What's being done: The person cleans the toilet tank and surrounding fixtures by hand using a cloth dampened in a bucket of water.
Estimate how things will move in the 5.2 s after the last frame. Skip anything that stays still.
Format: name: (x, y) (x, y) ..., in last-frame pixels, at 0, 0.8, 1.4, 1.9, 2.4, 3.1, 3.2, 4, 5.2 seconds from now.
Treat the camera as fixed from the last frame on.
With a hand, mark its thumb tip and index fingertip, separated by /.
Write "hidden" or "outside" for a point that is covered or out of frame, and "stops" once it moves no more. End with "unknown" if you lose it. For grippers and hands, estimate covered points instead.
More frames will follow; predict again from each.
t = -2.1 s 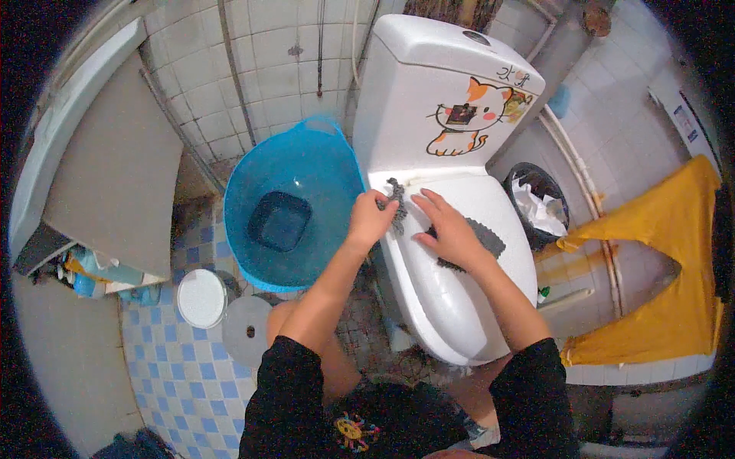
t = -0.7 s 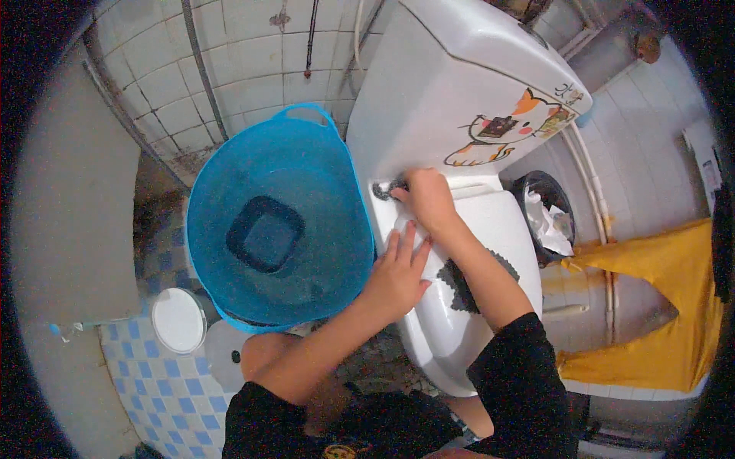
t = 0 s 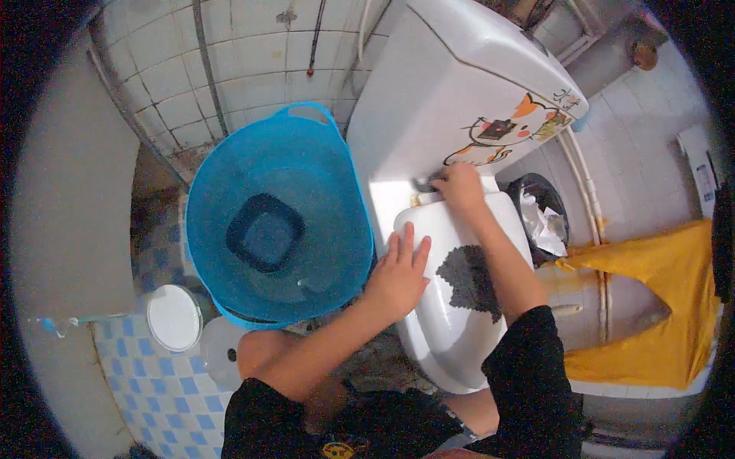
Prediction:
small gray scrubbing rag: (426, 182) (432, 184) (463, 184) (446, 184) (421, 189) (438, 184) (395, 193) (476, 182) (443, 185)
left hand: (425, 281)/(426, 238) (408, 297)/(414, 250) (411, 307)/(412, 254) (414, 309)/(414, 253) (421, 314)/(413, 251) (424, 316)/(416, 249) (423, 314)/(414, 249) (424, 314)/(420, 246) (426, 314)/(421, 247)
right hand: (434, 185)/(444, 181) (443, 188)/(455, 185) (470, 186)/(478, 185) (454, 187)/(464, 187) (432, 193)/(440, 189) (443, 187)/(453, 185) (406, 194)/(419, 191) (483, 186)/(491, 184) (450, 184)/(458, 181)

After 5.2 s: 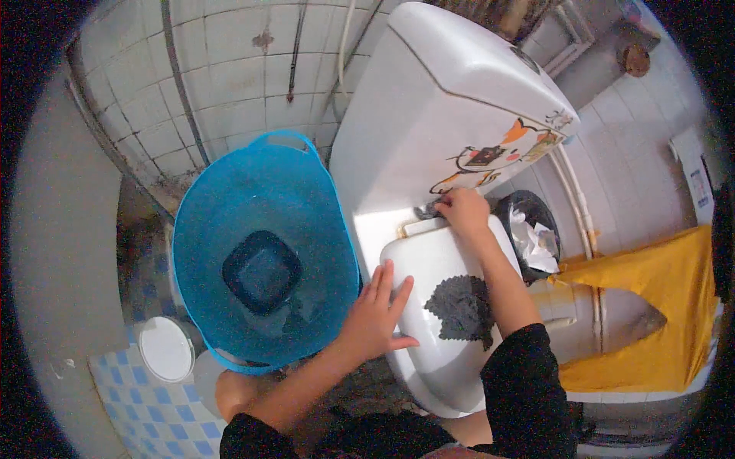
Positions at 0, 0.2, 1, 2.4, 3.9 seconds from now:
small gray scrubbing rag: (428, 210) (392, 219) (396, 215) (408, 214) (403, 215)
right hand: (435, 209)/(444, 205) (404, 216)/(414, 210) (404, 216)/(415, 211) (419, 217)/(428, 212) (412, 219)/(422, 214)

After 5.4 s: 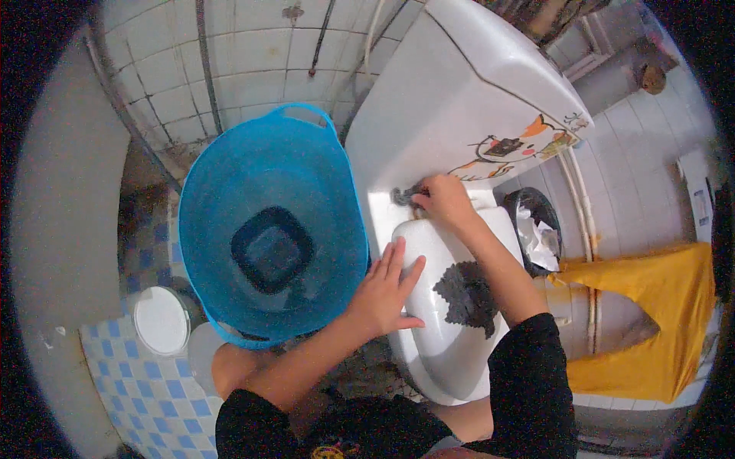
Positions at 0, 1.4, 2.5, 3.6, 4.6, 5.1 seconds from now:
small gray scrubbing rag: (405, 196) (412, 192) (368, 193) (391, 195) (353, 193) (408, 194)
right hand: (412, 201)/(422, 197) (420, 191)/(430, 193) (377, 208)/(377, 206) (404, 205)/(407, 201) (374, 201)/(372, 201) (424, 199)/(424, 198)

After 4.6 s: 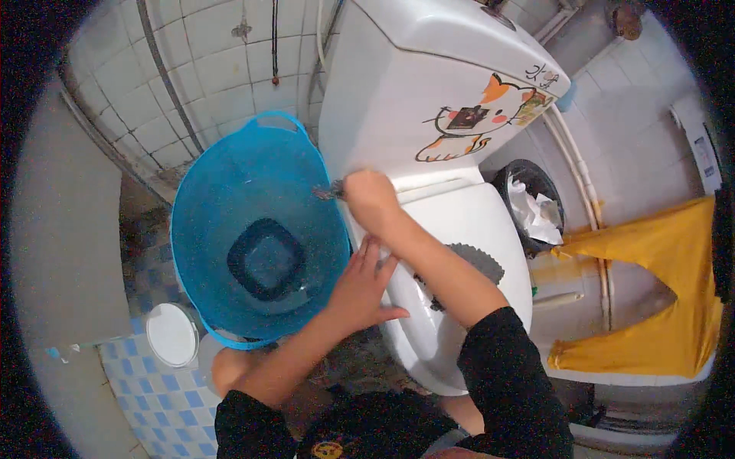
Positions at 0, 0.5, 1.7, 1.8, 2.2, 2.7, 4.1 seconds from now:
small gray scrubbing rag: (332, 190) (391, 185) (359, 187) (390, 181) (479, 174) (373, 185) (419, 178)
left hand: (403, 317)/(392, 252) (410, 318)/(401, 253) (408, 314)/(400, 247) (406, 315)/(397, 247) (402, 321)/(397, 251) (413, 314)/(406, 246) (401, 319)/(393, 250)
right hand: (353, 196)/(352, 196) (407, 187)/(408, 186) (376, 193)/(383, 188) (410, 183)/(409, 182) (486, 176)/(488, 173) (388, 189)/(391, 187) (438, 176)/(437, 176)

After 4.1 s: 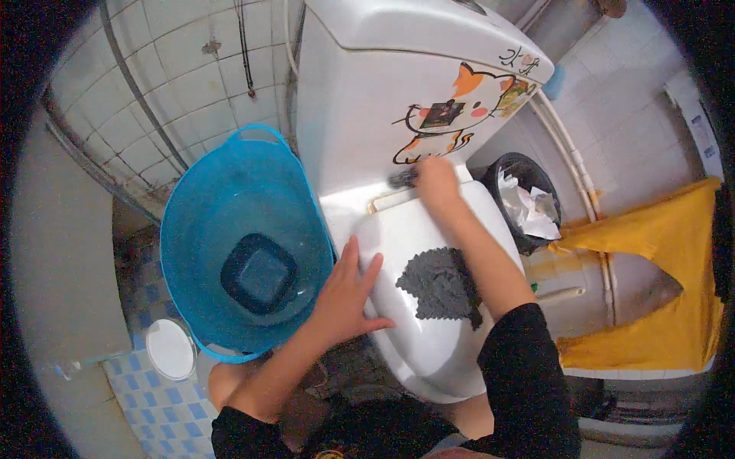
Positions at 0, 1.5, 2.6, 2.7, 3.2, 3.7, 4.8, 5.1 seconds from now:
small gray scrubbing rag: (403, 178) (403, 184) (363, 192) (375, 188) (448, 176) (389, 174) (442, 171) (396, 176)
left hand: (391, 325)/(377, 255) (386, 193)/(391, 187) (348, 202)/(366, 194) (362, 197)/(376, 188) (445, 176)/(450, 174) (374, 180)/(388, 172) (437, 170)/(444, 169) (389, 183)/(396, 175)
right hand: (423, 174)/(422, 174) (464, 257)/(472, 225) (456, 255)/(468, 223) (457, 256)/(469, 222) (454, 261)/(466, 226) (456, 250)/(465, 220) stops

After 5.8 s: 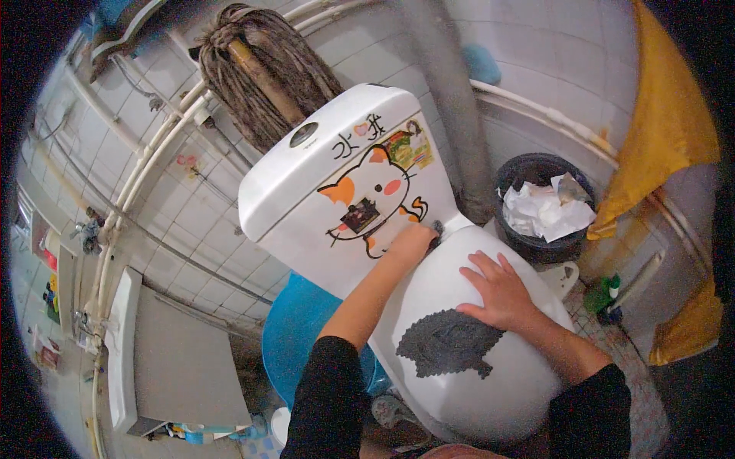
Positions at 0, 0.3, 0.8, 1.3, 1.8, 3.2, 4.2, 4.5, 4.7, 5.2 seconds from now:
small gray scrubbing rag: (435, 234) (447, 226) (454, 222) (456, 221) (456, 226) (385, 276) (368, 290) (392, 275) (388, 281) (365, 298)
left hand: (425, 241)/(435, 235) (442, 231)/(453, 223) (446, 229)/(455, 223) (447, 233)/(457, 227) (450, 227)/(457, 223) (379, 289)/(391, 276) (361, 303)/(371, 285) (385, 285)/(393, 268) (380, 293)/(392, 274) (403, 333)/(381, 309)
right hand: (461, 310)/(466, 270) (459, 311)/(465, 272) (462, 311)/(468, 270) (464, 310)/(470, 269) (460, 313)/(465, 270) (471, 295)/(472, 261) (474, 294)/(474, 259) (473, 295)/(473, 261) (479, 292)/(479, 260) (377, 304)/(376, 292)

